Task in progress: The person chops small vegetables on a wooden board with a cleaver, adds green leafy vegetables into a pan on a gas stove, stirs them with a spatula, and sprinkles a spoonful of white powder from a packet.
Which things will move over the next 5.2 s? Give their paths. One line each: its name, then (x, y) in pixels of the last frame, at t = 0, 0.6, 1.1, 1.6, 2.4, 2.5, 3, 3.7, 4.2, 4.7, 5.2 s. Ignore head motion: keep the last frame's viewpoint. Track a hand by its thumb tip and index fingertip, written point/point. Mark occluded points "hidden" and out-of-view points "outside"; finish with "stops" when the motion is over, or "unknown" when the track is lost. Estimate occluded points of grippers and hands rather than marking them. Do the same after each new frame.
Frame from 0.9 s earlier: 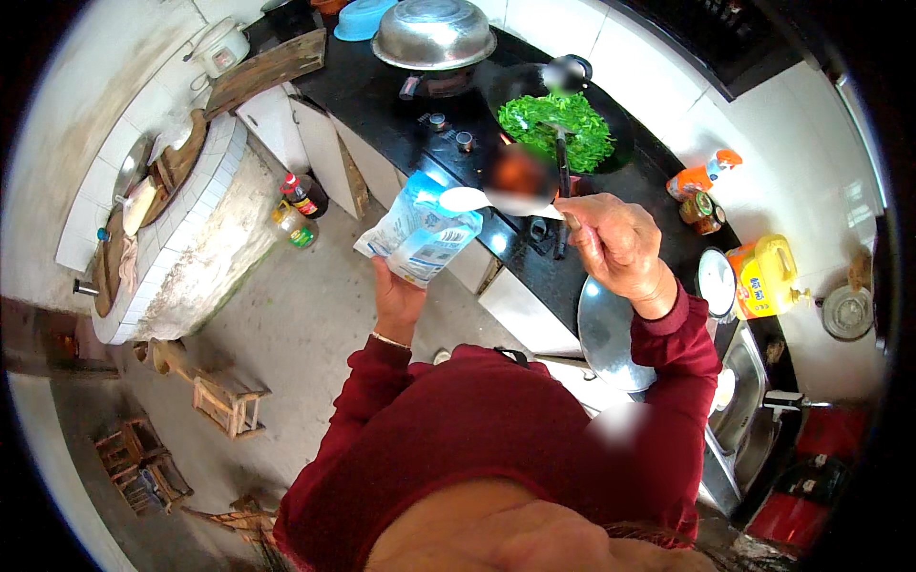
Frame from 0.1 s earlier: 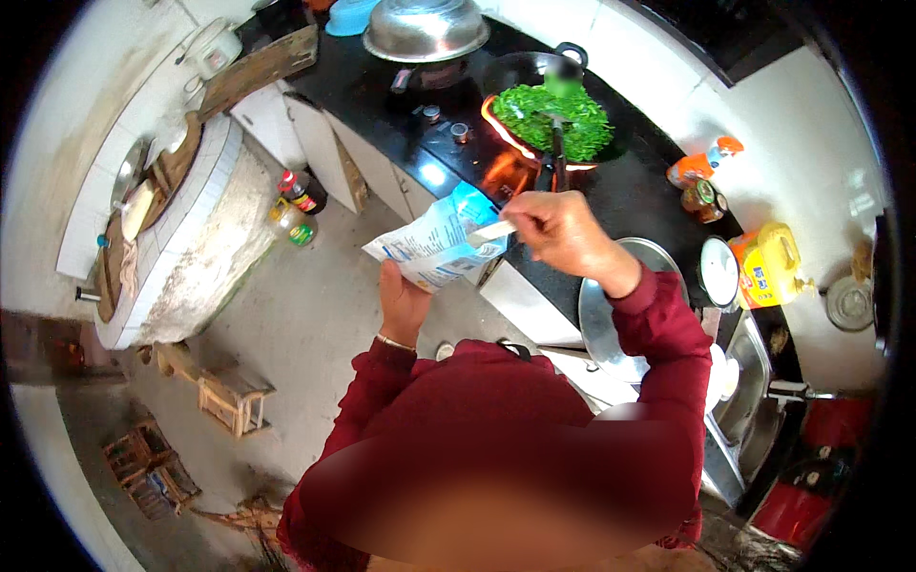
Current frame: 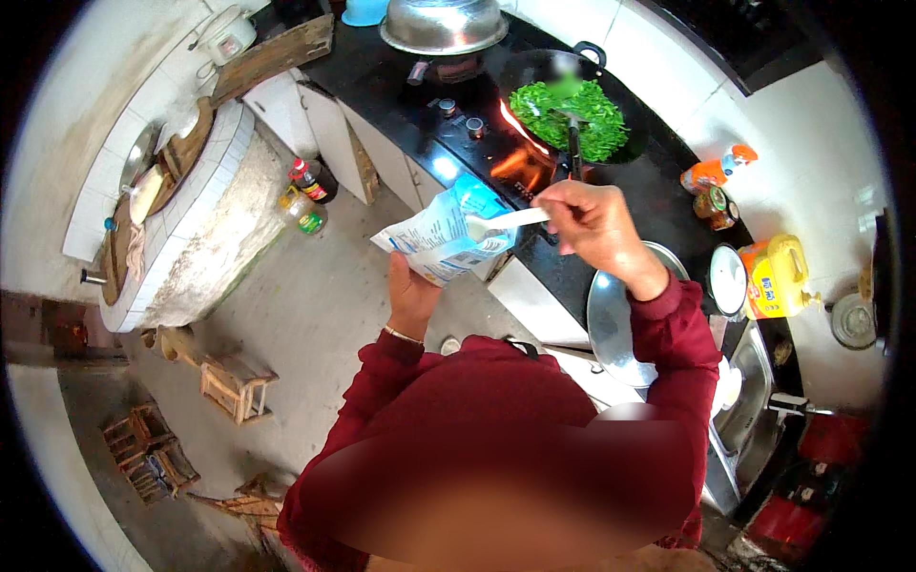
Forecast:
blue and white plastic packet: (447, 236) (453, 228) (454, 228) (456, 228) (461, 226) (460, 226) (451, 228) (470, 236) (549, 257) (685, 196) (667, 186)
white plastic spoon: (512, 220) (523, 210) (500, 209) (502, 208) (534, 206) (533, 205) (571, 127) (589, 200) (599, 281) hidden hidden
right hand: (551, 209)/(541, 210) (575, 198)/(565, 199) (577, 195)/(569, 201) (580, 196)/(572, 201) (580, 193)/(574, 199) (581, 191)/(574, 197) (621, 126)/(610, 134) (651, 186)/(638, 188) (605, 295)/(603, 272) (711, 210)/(712, 203) (591, 213)/(574, 193)

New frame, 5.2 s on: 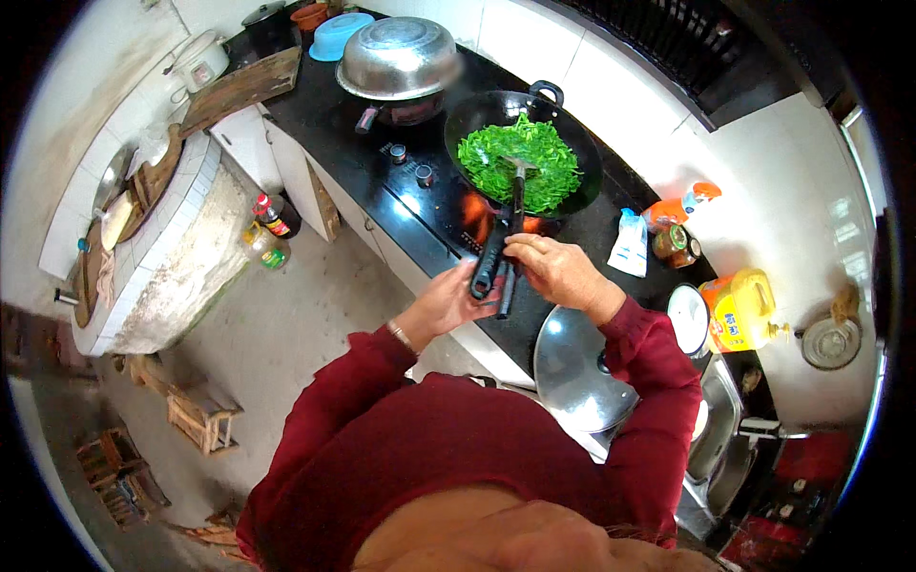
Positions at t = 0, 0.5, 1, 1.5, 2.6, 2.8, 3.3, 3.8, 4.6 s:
black-handled metal spatula: (517, 222) (538, 198) (564, 203) (575, 201) (566, 193) (581, 188) (611, 150) (590, 161) (588, 161)
left hand: (466, 259)/(492, 266) (469, 239)/(483, 247) (469, 245)/(484, 250) (471, 248)/(485, 251) (474, 249)/(488, 251) (475, 248)/(489, 251) (479, 248)/(494, 251) (481, 251)/(493, 254) (490, 253)/(495, 255)
right hand: (532, 270)/(513, 251) (555, 250)/(554, 237) (609, 213)/(607, 225) (609, 211)/(606, 221) (620, 192)/(617, 200) (629, 191)/(624, 198) (644, 74)/(644, 110) (649, 125)/(633, 143) (604, 113)/(608, 146)

